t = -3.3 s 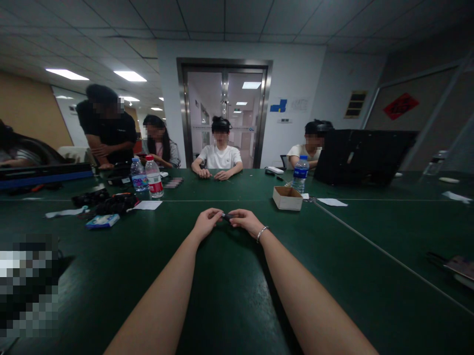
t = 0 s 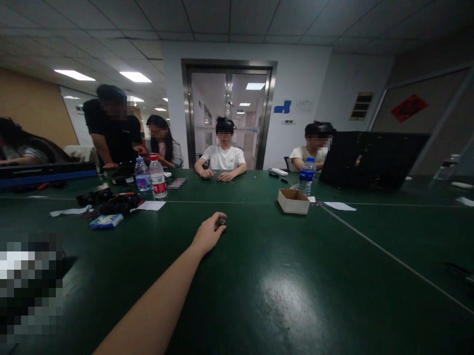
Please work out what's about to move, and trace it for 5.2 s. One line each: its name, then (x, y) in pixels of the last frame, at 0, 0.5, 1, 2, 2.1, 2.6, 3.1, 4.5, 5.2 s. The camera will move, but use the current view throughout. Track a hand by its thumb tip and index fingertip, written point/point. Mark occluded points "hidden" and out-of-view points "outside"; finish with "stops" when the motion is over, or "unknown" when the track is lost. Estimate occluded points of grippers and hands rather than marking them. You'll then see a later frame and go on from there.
small black gadget with silver tip: (221, 222) (225, 220) (227, 221) (233, 217) (232, 216) (231, 218) stops
left hand: (225, 227)/(227, 219) (230, 226)/(230, 220) (229, 220)/(229, 215) (230, 218)/(230, 216) (231, 217)/(229, 215) (229, 217)/(226, 215) (229, 217)/(225, 216) (230, 222)/(227, 214) (226, 212)/(226, 225)

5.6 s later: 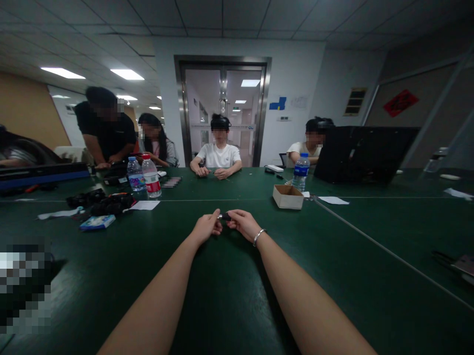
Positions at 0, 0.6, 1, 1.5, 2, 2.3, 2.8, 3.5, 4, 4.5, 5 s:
left hand: (220, 210)/(221, 223) (226, 218)/(219, 214) (226, 217)/(220, 216) (226, 220)/(220, 219) (226, 217)/(220, 219) (220, 210)/(221, 225) (220, 213)/(220, 208) (221, 215)/(219, 206) (220, 213)/(222, 211) stops

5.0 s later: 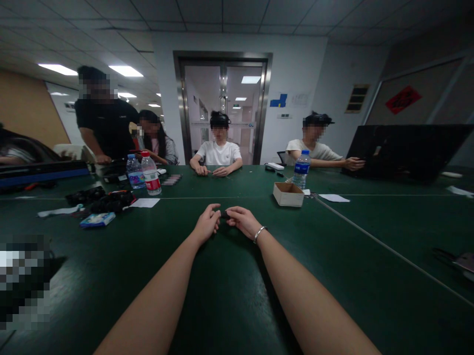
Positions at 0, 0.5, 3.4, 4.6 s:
small black gadget with silver tip: (224, 214) (225, 213) (278, 241) (229, 219)
left hand: (220, 211)/(220, 207) (221, 213)/(221, 210) (163, 250)/(163, 220) (205, 204)/(206, 201)
right hand: (226, 213)/(227, 211) (227, 212)/(228, 211) (271, 252)/(272, 242) (222, 224)/(227, 219)

